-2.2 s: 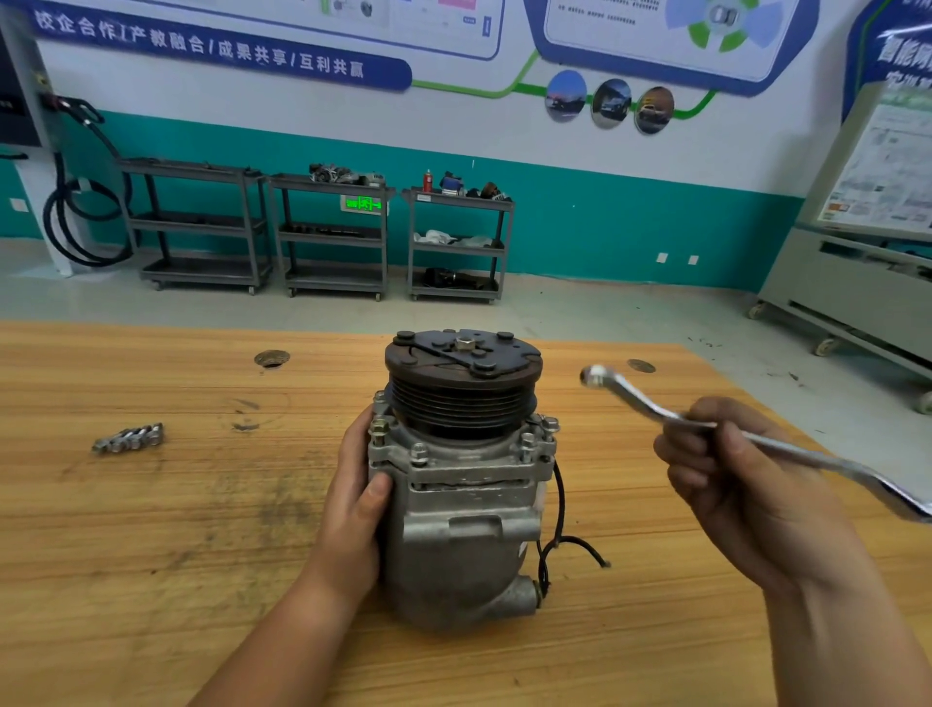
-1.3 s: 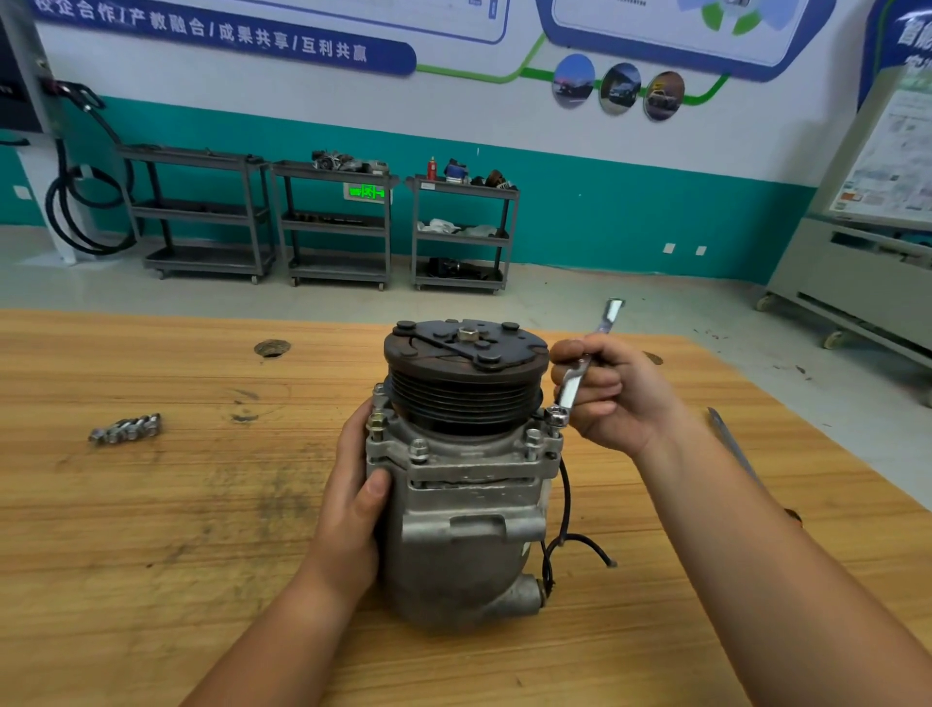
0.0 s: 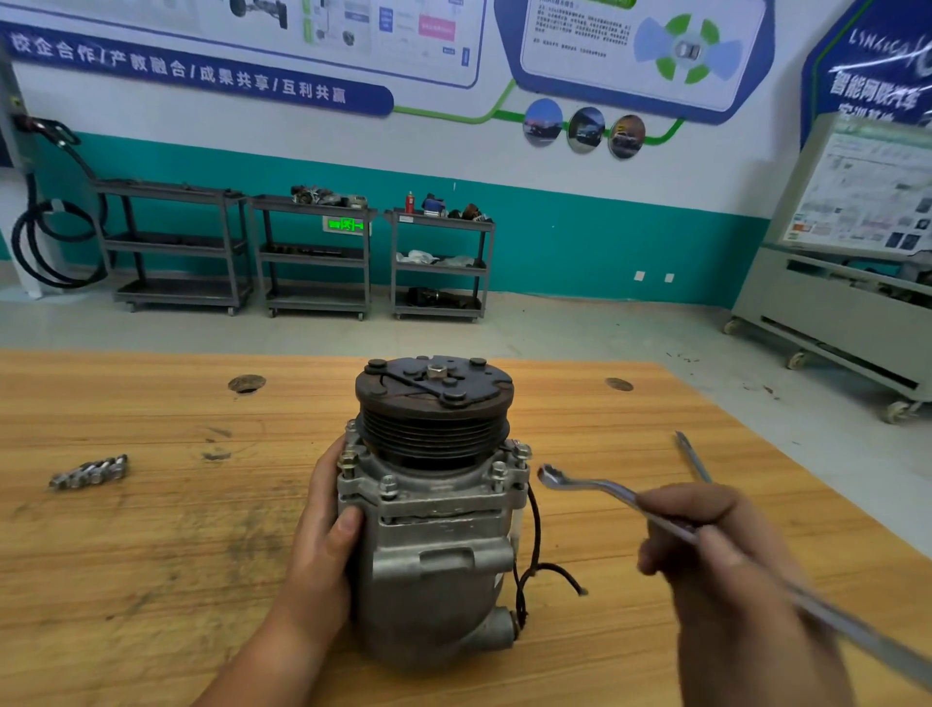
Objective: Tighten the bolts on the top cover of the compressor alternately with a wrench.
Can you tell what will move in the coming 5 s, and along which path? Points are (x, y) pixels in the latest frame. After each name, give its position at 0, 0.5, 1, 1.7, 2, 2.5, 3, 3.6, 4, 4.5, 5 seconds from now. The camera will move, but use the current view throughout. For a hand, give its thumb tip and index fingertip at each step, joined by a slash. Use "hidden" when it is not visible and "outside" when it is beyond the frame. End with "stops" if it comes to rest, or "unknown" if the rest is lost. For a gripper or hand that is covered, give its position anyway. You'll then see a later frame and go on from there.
silver offset ring wrench: (699, 539) (584, 392) (547, 385) (548, 383) (577, 392) (688, 529) (669, 543) (591, 381) (563, 378) hidden hidden
right hand: (677, 524)/(624, 502) (575, 371)/(583, 385) (528, 377)/(538, 385) (533, 382)/(544, 384) (580, 348)/(550, 345) (640, 461)/(627, 505) (643, 465)/(629, 502) (613, 329)/(565, 357) (564, 316)/(542, 372) unknown

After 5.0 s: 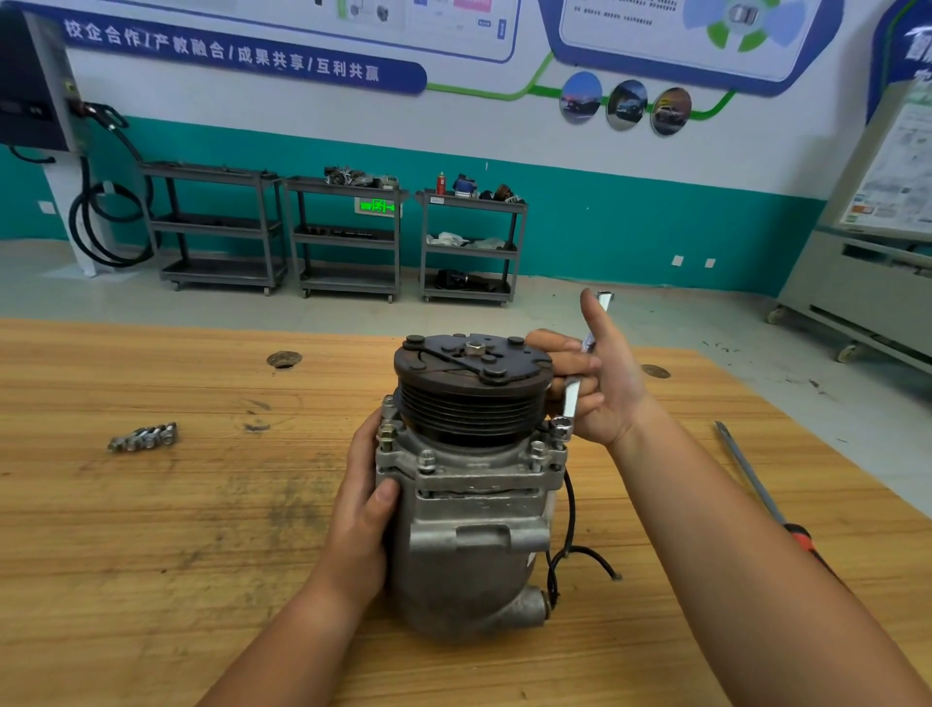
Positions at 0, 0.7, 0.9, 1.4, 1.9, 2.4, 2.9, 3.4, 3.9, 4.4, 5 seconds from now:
silver offset ring wrench: hidden (681, 395) (728, 463) (794, 462) (611, 369) (603, 364) (750, 445) (775, 494) (606, 376) (608, 364) (672, 519)
left hand: (412, 473)/(401, 417) (414, 472)/(400, 406) (412, 474)/(401, 410) (410, 475)/(401, 416) (396, 479)/(402, 416) (398, 479)/(392, 412) (419, 479)/(398, 407) (407, 479)/(397, 407) (413, 491)/(397, 403) (411, 493)/(396, 407) (410, 485)/(397, 411)

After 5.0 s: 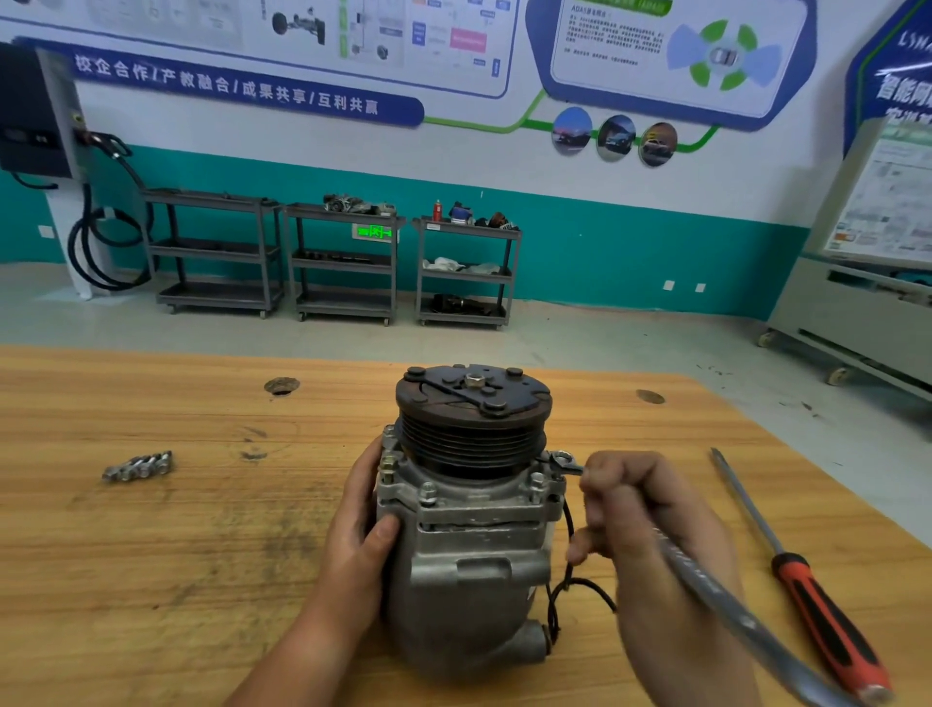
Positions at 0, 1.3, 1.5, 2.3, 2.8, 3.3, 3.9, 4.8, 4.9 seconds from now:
silver offset ring wrench: (670, 554) (598, 393) (610, 399) (757, 515) (610, 404) (620, 410) (651, 562) (602, 389) (606, 395)
right hand: (635, 528)/(582, 494) (585, 337)/(573, 389) (611, 336)/(605, 395) (909, 455)/(736, 482) (613, 345)/(600, 398) (616, 347)/(614, 405) (555, 531)/(579, 515) (589, 333)/(581, 386) (584, 343)/(575, 392)

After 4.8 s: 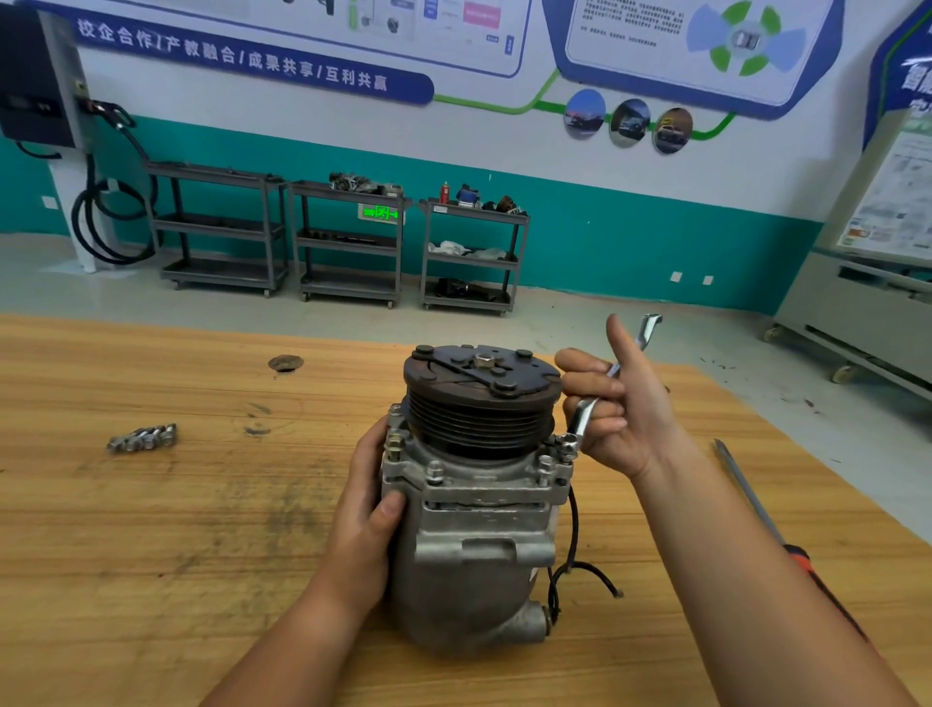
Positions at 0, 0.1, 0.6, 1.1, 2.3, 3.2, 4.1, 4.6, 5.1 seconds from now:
silver offset ring wrench: (612, 375) (616, 380) (626, 393) (641, 552) (608, 384) (751, 561) (603, 378) (722, 478) (703, 521)
left hand: (415, 490)/(408, 419) (413, 491)/(404, 418) (415, 490)/(403, 414) (420, 494)/(406, 421) (422, 490)/(403, 417) (419, 490)/(408, 419) (426, 491)/(401, 408) (362, 415)/(401, 395) (397, 408)/(416, 402)
right hand: (600, 317)/(591, 370) (595, 328)/(585, 376) (612, 336)/(605, 383) (562, 512)/(590, 499) (596, 328)/(602, 383) (900, 568)/(740, 563) (576, 328)/(581, 377) (769, 401)/(696, 467) (659, 458)/(650, 521)

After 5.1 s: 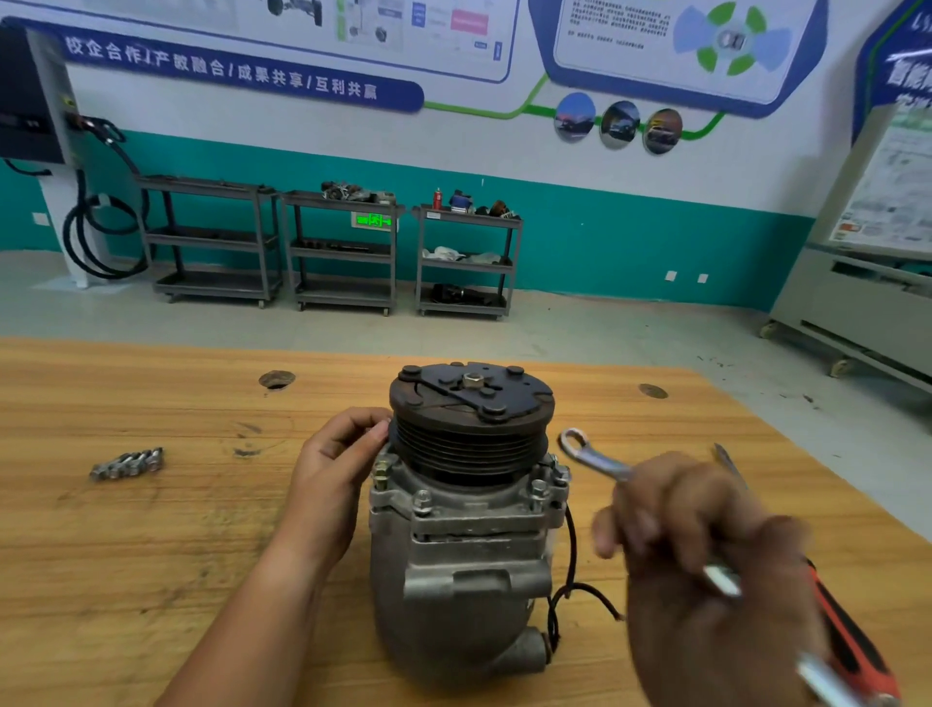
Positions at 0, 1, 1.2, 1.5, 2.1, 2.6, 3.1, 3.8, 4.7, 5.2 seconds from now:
silver offset ring wrench: (706, 566) (626, 400) (618, 412) (665, 415) (674, 602) (631, 408) (645, 415) (764, 481) (630, 404) (673, 596)
left hand: (387, 430)/(406, 423) (376, 433)/(404, 410) (387, 446)/(412, 409) (389, 456)/(413, 411) (389, 458)/(411, 412) (390, 464)/(410, 414) (385, 453)/(411, 409) (375, 446)/(410, 409) (423, 504)/(413, 415) (427, 510)/(410, 416)
right hand: (657, 501)/(650, 559) (606, 338)/(602, 402) (602, 343)/(603, 402) (671, 341)/(652, 416) (534, 559)/(596, 597) (618, 349)/(607, 405) (640, 347)/(633, 413) (831, 382)/(742, 476) (595, 344)/(615, 404) (589, 505)/(586, 548)

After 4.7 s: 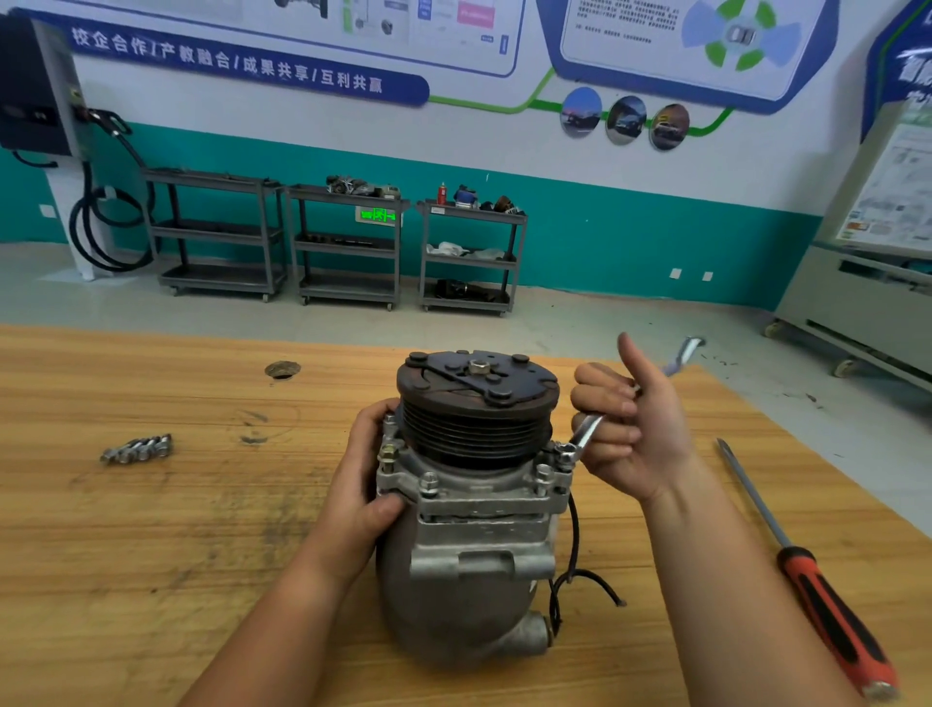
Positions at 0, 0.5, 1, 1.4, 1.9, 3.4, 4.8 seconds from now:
silver offset ring wrench: (633, 392) (675, 570) (690, 407) (623, 379) (681, 407) (625, 402) (694, 578)
right hand: (600, 333)/(619, 392) (593, 481)/(590, 526) (706, 336)/(683, 401) (588, 328)/(595, 385) (675, 325)/(658, 404) (638, 345)/(610, 390) (596, 471)/(641, 534)

